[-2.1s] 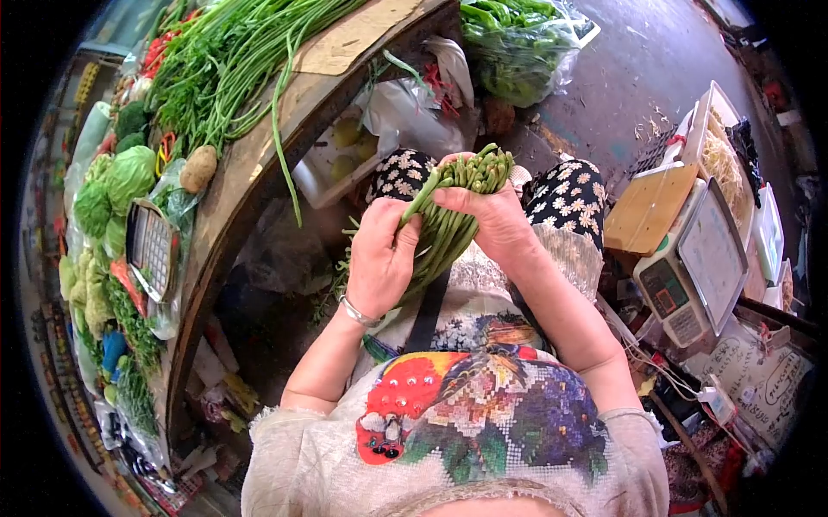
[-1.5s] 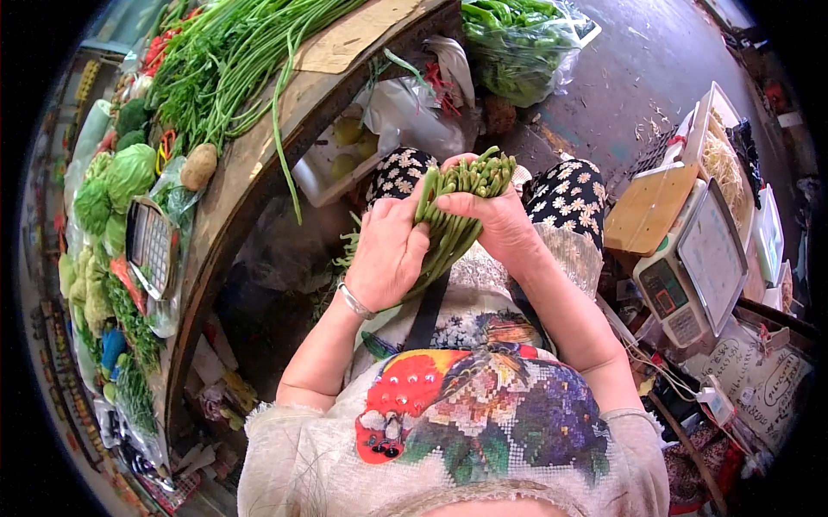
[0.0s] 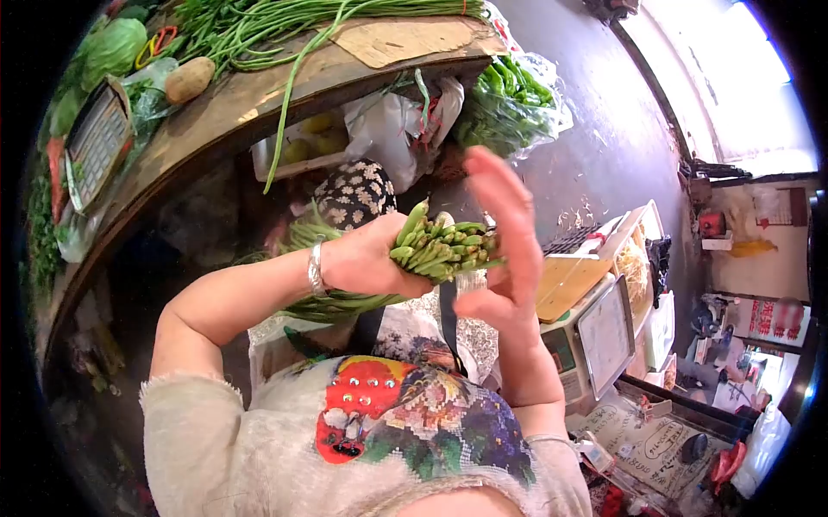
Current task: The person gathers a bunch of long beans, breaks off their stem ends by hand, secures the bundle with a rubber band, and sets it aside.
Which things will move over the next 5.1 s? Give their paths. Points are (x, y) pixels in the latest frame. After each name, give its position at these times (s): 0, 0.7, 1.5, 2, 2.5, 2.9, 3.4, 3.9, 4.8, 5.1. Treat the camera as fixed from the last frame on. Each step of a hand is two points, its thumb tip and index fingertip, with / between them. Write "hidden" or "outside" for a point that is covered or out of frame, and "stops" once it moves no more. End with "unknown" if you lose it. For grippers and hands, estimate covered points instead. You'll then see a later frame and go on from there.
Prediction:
bunch of green long beans: (404, 253) (376, 307) (394, 301) (351, 318) (349, 329) (359, 329) (390, 349) (332, 242) (354, 259) (382, 285)
left hand: (426, 287)/(447, 266) (418, 326)/(439, 313) (427, 315)/(449, 292) (420, 337)/(446, 303) (414, 339)/(434, 323) (406, 340)/(441, 296) (426, 306)/(447, 275) (341, 211)/(363, 189) (356, 280)/(364, 264) (382, 302)/(380, 296)
right hand: (436, 306)/(476, 175) (417, 276)/(419, 251) (415, 282)/(417, 225) (404, 287)/(398, 264) (409, 282)/(407, 261) (414, 285)/(406, 269) (416, 314)/(422, 304) (501, 303)/(528, 256) (486, 348)/(491, 340) (475, 347)/(480, 340)

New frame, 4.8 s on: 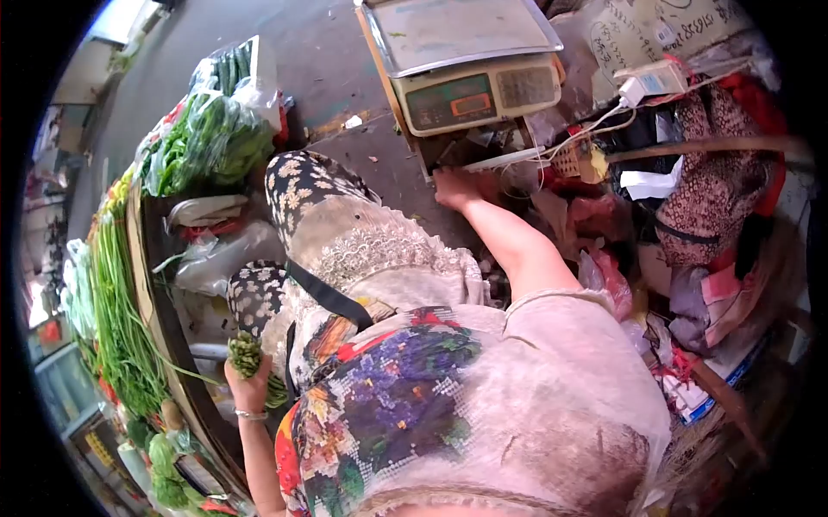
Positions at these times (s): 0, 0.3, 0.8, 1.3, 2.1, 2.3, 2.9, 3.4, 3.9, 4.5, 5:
bunch of green long beans: (248, 359) (257, 353) (271, 351) (312, 260) (344, 236) (349, 234) (334, 246) (357, 230) (356, 229) (343, 237) (351, 232)
left hand: (267, 358)/(257, 349) (274, 352)/(270, 353) (287, 356)/(279, 342) (330, 271)/(327, 256) (356, 254)/(353, 236) (361, 251)/(358, 232) (347, 262)/(341, 242) (369, 246)/(368, 231) (368, 246)/(365, 232) (354, 252)/(351, 240) (362, 250)/(359, 236)
right hand: (442, 187)/(438, 175) (442, 196)/(439, 185) (444, 206)/(441, 191) (446, 211)/(442, 197) (427, 202)/(426, 203) (430, 199)/(432, 197) (470, 144)/(481, 143) (457, 155)/(467, 143) (447, 145)/(463, 135) (438, 149)/(444, 136) (431, 162)/(438, 153)

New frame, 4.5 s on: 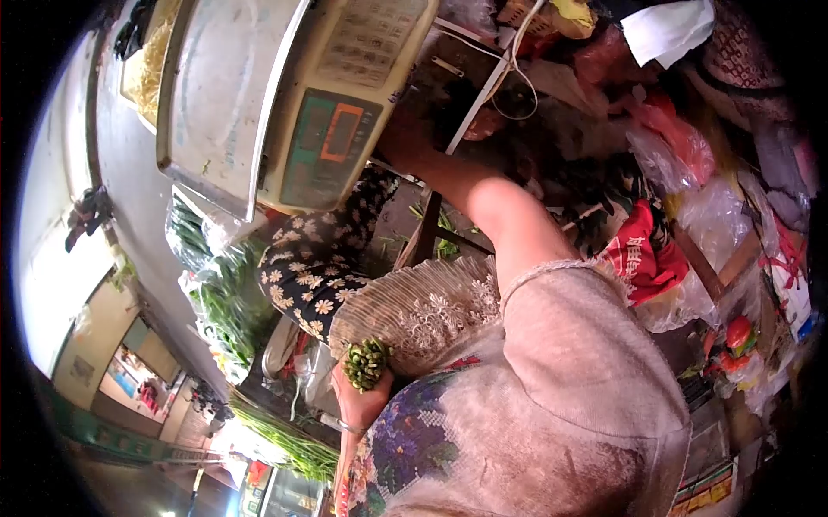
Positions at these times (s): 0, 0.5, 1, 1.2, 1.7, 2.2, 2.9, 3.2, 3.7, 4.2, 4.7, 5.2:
right hand: (384, 138)/(377, 119) (395, 143)/(393, 125) (410, 163)/(411, 143) (408, 168)/(406, 149) (417, 98)/(414, 69) (414, 147)/(411, 126) (438, 77)/(434, 67) (456, 80)/(447, 66) (399, 145)/(395, 130) (386, 122)/(385, 101) (420, 96)/(418, 80) (437, 166)/(438, 153)

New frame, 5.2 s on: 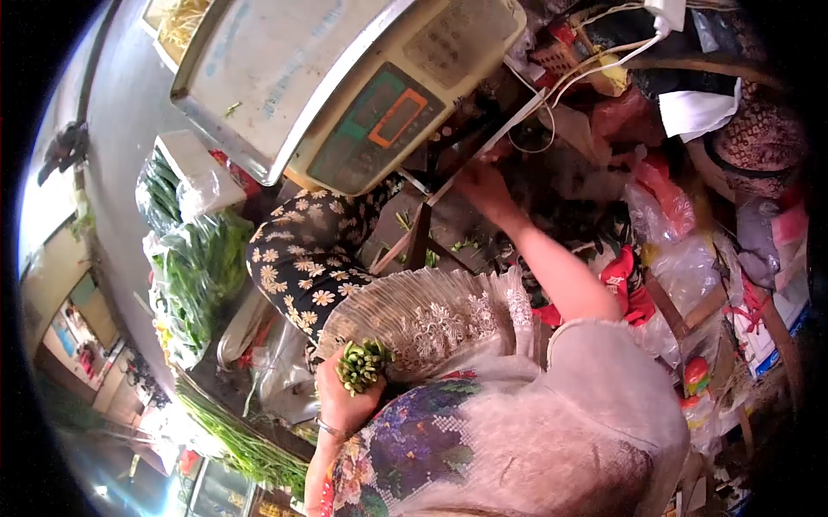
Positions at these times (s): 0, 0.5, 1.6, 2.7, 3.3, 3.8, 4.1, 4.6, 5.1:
bunch of green long beans: (362, 366) (340, 399) (306, 498) (294, 472) (293, 468) (299, 470) stops
red rubber band: hidden hidden (276, 466) (287, 468) (278, 455) (296, 455) (279, 459) (289, 464) (295, 458)
left hand: (380, 373)/(368, 360) (366, 394)/(350, 381) (292, 497)/(275, 492) (290, 470)/(279, 468) (294, 464)/(286, 466) (300, 467)/(289, 468) (297, 467)/(289, 465) (298, 466)/(286, 462) (298, 472)/(292, 468)
right hand: (453, 178)/(455, 166) (452, 132)/(450, 126) (273, 468)/(269, 463) (291, 465)/(282, 470) (287, 456)/(286, 458) (300, 458)/(301, 453) (274, 458)/(280, 459) (286, 466)/(286, 460) (294, 461)/(295, 455)

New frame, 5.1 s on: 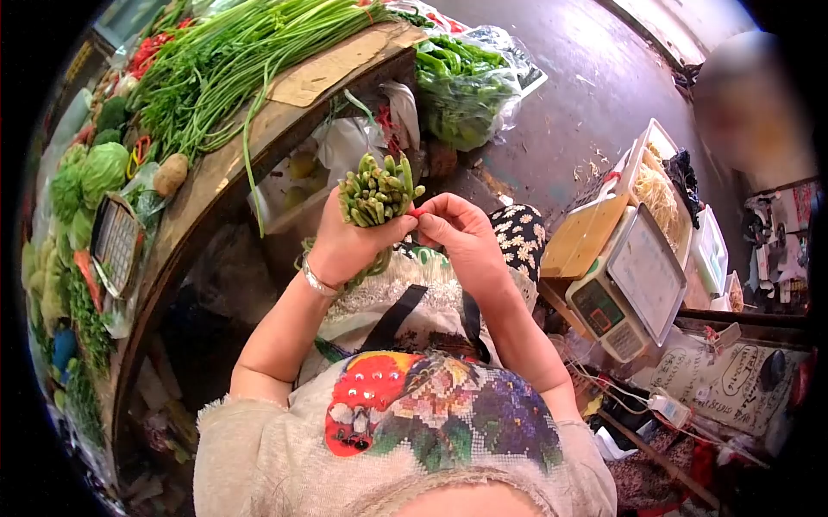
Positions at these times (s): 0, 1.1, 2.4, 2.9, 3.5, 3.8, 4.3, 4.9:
bunch of green long beans: (374, 209) (396, 227) (380, 266) (381, 265) (380, 267) (380, 266) (384, 268) (367, 244)
red rubber band: (414, 213) (462, 255) (486, 281) (480, 281) (468, 290) (467, 281) (464, 264) (461, 243)
left hand: (413, 220)/(407, 206) (427, 241)/(425, 203) (485, 302)/(477, 281) (478, 309)/(479, 290) (476, 328)/(487, 296) (479, 328)/(491, 298) (487, 316)/(511, 283) (477, 273)/(488, 244)
right hand: (422, 216)/(416, 215) (428, 279)/(426, 243) (470, 296)/(477, 266) (484, 296)/(487, 285) (486, 289)/(490, 278) (479, 290)/(485, 282) (494, 320)/(493, 303) (466, 272)/(501, 174)

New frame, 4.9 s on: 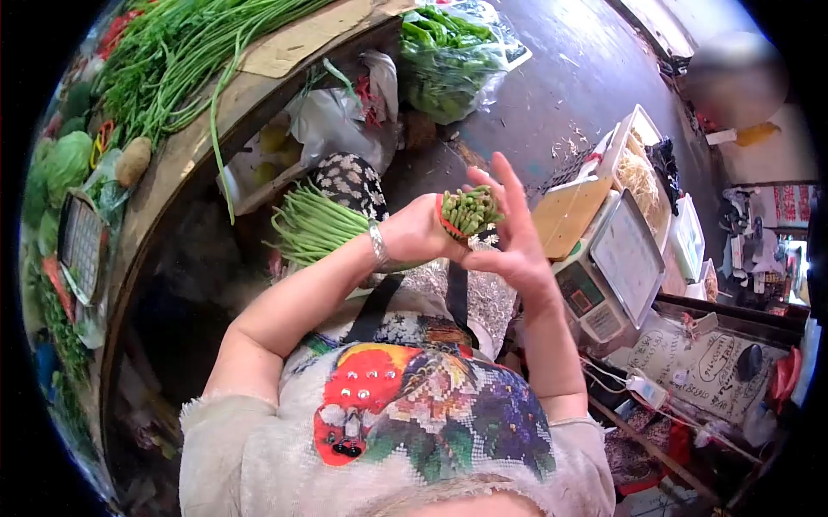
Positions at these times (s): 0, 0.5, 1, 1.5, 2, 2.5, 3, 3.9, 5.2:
bunch of green long beans: (349, 230) (355, 242) (363, 241) (367, 247) (391, 238) (364, 198) (373, 199) (402, 251) (394, 207)
red rubber band: (452, 229) (449, 228) (445, 226) (432, 249) (445, 221) (371, 145) (378, 155) (441, 231) (370, 236)
left hand: (469, 262)/(480, 230) (470, 267)/(469, 245) (457, 270)/(457, 225) (434, 285)/(439, 218) (400, 273)/(395, 151) (400, 187)/(411, 156) (404, 200)/(410, 183) (444, 202)/(460, 198) (424, 250)/(422, 147)
right hand: (463, 265)/(499, 158) (450, 211)/(455, 203) (462, 206)/(470, 201) (454, 207)/(460, 203) (450, 180)/(457, 174) (431, 157)/(436, 146) (414, 172)/(421, 166) (442, 201)/(467, 124) (332, 218)/(375, 90)

